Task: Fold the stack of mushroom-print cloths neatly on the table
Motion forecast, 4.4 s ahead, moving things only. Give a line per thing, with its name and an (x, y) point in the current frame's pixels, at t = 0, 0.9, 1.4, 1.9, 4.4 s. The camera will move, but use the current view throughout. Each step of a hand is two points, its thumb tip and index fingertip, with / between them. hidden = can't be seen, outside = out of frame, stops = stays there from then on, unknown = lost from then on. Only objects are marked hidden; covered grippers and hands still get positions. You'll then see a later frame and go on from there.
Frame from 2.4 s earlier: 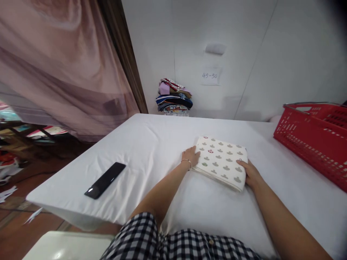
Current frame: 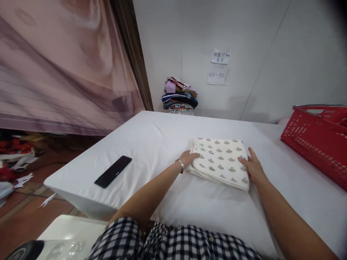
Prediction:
folded white mushroom-print cloth stack: (219, 162) (218, 153) (217, 153) (216, 152) (219, 153)
left hand: (200, 155)/(197, 156) (204, 159)/(201, 158) (196, 156)/(197, 155) (194, 151)/(195, 152) (194, 144)/(195, 149)
right hand: (238, 158)/(249, 148) (228, 144)/(229, 137) (198, 148)/(200, 148) (202, 148)/(201, 149) (195, 157)/(192, 155)

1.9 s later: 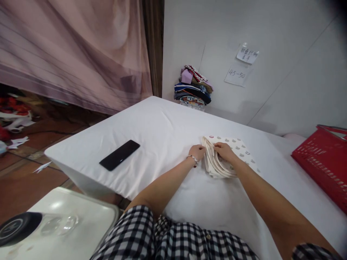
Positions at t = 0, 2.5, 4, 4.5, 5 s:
folded white mushroom-print cloth stack: (229, 156) (231, 157) (229, 159) (242, 164) (240, 163)
left hand: (206, 150)/(206, 151) (206, 143)/(205, 148) unknown
right hand: (215, 149)/(212, 149) (207, 156)/(203, 154) (250, 154)/(254, 143) (229, 150)/(226, 147) (223, 154)/(220, 150)

